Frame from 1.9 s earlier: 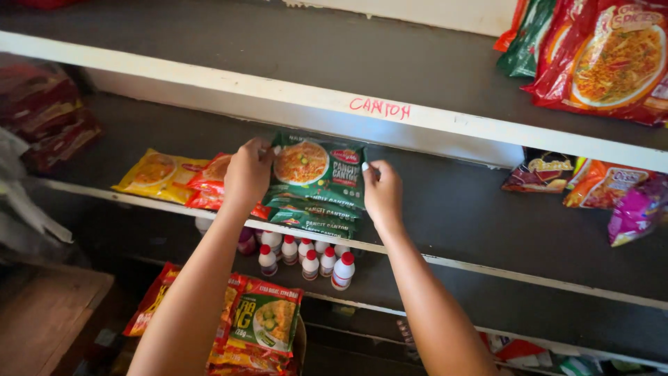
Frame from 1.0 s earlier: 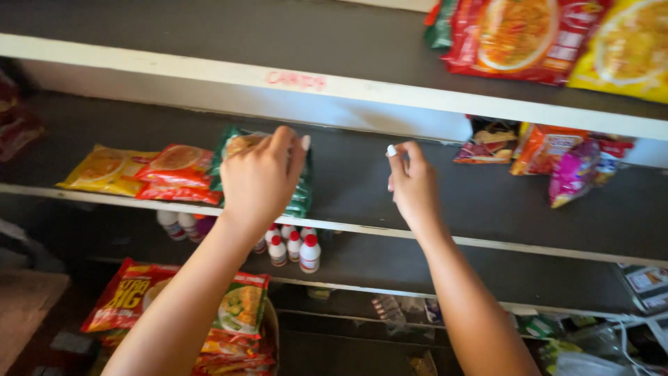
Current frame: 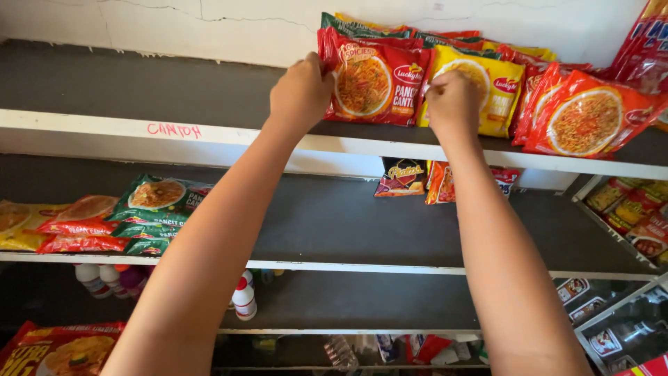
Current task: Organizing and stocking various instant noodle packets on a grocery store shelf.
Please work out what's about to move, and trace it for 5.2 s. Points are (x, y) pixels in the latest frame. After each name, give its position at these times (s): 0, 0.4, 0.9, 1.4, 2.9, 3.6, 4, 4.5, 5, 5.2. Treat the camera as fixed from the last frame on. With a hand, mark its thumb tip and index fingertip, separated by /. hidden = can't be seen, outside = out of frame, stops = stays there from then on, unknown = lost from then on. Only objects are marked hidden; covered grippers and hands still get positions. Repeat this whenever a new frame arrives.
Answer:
red spicy Pancit Canton noodle packet: (378, 81) (381, 68) (318, 162) (285, 216) (282, 245) stops
red spicy Pancit Canton noodle packet: hidden hidden (354, 68) (354, 68) (354, 68) (365, 100) (365, 87) (342, 148) (285, 206) (283, 214)
left hand: (332, 70)/(318, 72) (320, 59)/(310, 51) (220, 172)/(207, 171) (234, 220)/(221, 214) (271, 174)/(267, 150) (316, 98)/(309, 95) (315, 77)/(314, 85) (258, 155)/(259, 142) (239, 201)/(237, 203) (246, 211)/(242, 213)
right hand: (431, 85)/(431, 83) (435, 79)/(439, 77) (406, 169)/(412, 173) (340, 213)/(344, 211) (395, 156)/(396, 157) (415, 97)/(420, 85) (423, 88)/(423, 84) (435, 146)/(437, 145) (348, 201)/(350, 197) (338, 210)/(338, 208)

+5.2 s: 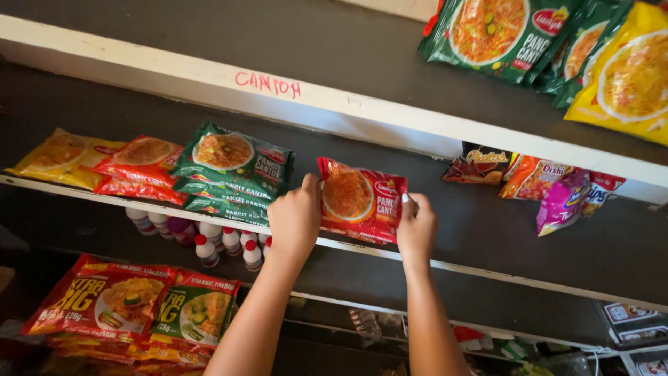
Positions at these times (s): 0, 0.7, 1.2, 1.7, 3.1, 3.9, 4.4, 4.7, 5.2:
red spicy Pancit Canton noodle packet: (361, 200) (339, 201) (341, 213) stops
yellow Pancit Canton noodle packet: (631, 78) (631, 78) (631, 78) (631, 78) (572, 139) (115, 175) (64, 124) (79, 143) (78, 146)
left hand: (317, 186)/(312, 188) (310, 184)/(306, 177) (371, 184)/(367, 176) (555, 115)/(574, 96) (505, 107)/(506, 95) outside outside (20, 147)/(20, 133) (2, 132)/outside
right hand: (408, 200)/(408, 197) (376, 197)/(376, 198) (419, 193)/(417, 189) (661, 139)/outside outside (210, 157)/(228, 129) (129, 145)/(121, 136) (120, 153)/(117, 146) (101, 157)/(99, 147)

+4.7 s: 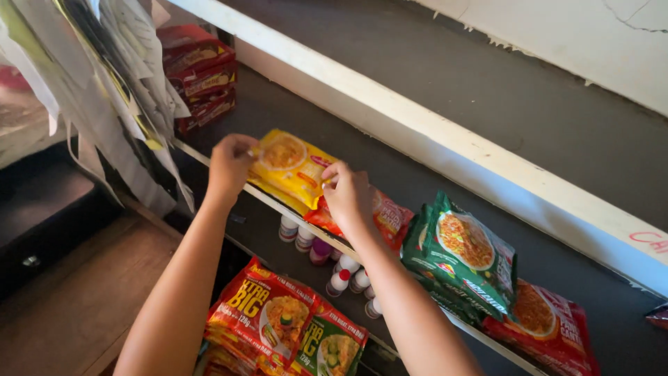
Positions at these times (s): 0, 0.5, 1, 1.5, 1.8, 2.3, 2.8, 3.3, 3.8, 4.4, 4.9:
yellow Pancit Canton noodle packet: (293, 163) (307, 176) stops
left hand: (249, 153)/(253, 142) (273, 157)/(270, 147) (546, 313)/(586, 304) outside outside outside outside outside (576, 343)/(568, 337) (590, 336)/(577, 328) outside
right hand: (326, 183)/(326, 176) (341, 200)/(344, 192) (603, 353)/(597, 342) outside outside outside outside outside outside (645, 370)/(644, 363) outside

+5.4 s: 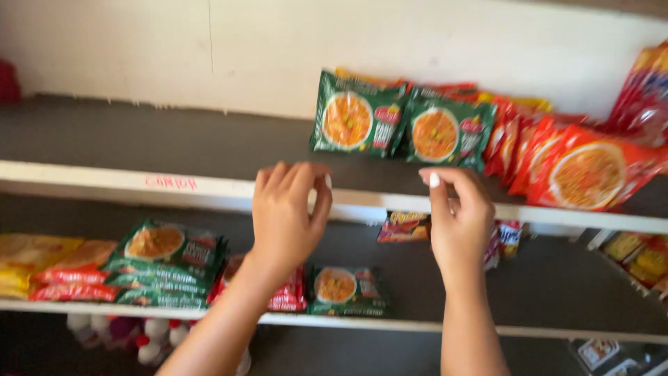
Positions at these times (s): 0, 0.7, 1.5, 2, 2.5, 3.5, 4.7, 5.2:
green Pancit Canton noodle packet: (358, 119) (354, 130) (379, 118) (409, 233) (360, 246) (395, 296) stops
left hand: (321, 187)/(324, 174) (326, 127)/(316, 121) (329, 107)/(323, 99) (342, 230)/(340, 234) (322, 233)/(308, 224) (391, 231)/(395, 219) (398, 142)/(399, 122) (419, 139)/(426, 124)
right hand: (432, 175)/(429, 172) (387, 141)/(399, 142) (427, 129)/(428, 127) (457, 236)/(459, 230) (396, 239)/(400, 240) (451, 218)/(446, 225) (456, 156)/(453, 155) (455, 153)/(459, 144)

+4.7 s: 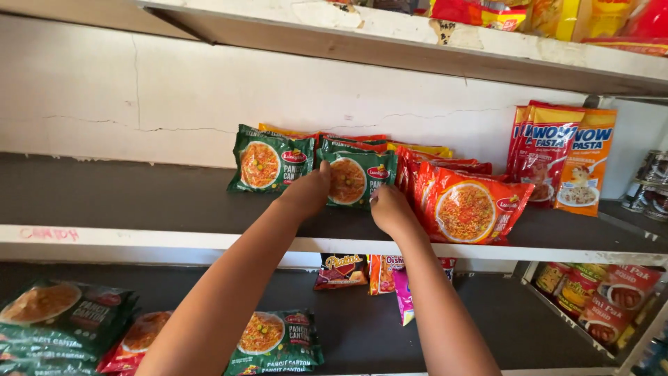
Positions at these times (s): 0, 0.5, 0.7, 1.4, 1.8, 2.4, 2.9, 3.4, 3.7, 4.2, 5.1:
green Pancit Canton noodle packet: (357, 179) (359, 176) (360, 176) (312, 290) (290, 294) (289, 304) (285, 328) stops
green Pancit Canton noodle packet: (271, 163) (271, 163) (271, 163) (271, 163) (271, 163) (271, 163) (271, 163) (271, 163) (271, 163) (279, 178) (277, 166)
left hand: (321, 187)/(322, 168) (328, 183)/(332, 169) (320, 190)/(324, 179) (236, 301)/(230, 295) (239, 299)/(234, 298) (246, 304)/(234, 295) (231, 296)/(217, 293) (191, 242)/(179, 223) (202, 170)/(189, 150) (249, 149)/(235, 140) (210, 143)/(208, 150)
right hand: (376, 198)/(376, 197) (376, 195)/(380, 187) (382, 188)/(387, 176) (385, 272)/(385, 273) (344, 282)/(345, 285) (333, 294)/(336, 299) (350, 287)/(348, 294) (366, 221)/(352, 230) (333, 159)/(334, 167) (323, 154)/(326, 140) (344, 154)/(344, 151)

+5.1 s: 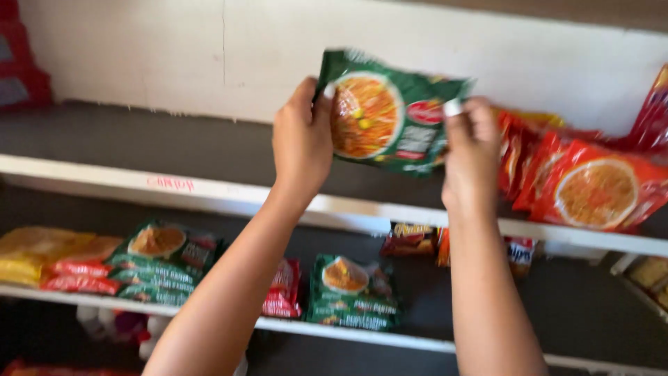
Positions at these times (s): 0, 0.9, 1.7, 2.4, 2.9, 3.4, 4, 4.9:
green Pancit Canton noodle packet: (388, 117) (485, 271) (445, 292) (435, 311) stops
green Pancit Canton noodle packet: (458, 127) (458, 127) (458, 127) (458, 127) (444, 159) (439, 163) (430, 169) (481, 237)
left hand: (326, 91)/(321, 99) (448, 276)/(443, 254) (434, 282)/(435, 268) (444, 190)/(449, 171) (406, 140)/(405, 124) (409, 158)/(396, 146) (399, 155)/(395, 155) (409, 226)/(411, 217)
right hand: (452, 108)/(452, 105) (526, 264)/(524, 267) (446, 276)/(447, 271) (523, 187)/(518, 181) (465, 153)/(475, 138) (472, 167)/(483, 150) (466, 164)/(464, 162) (582, 238)/(581, 241)

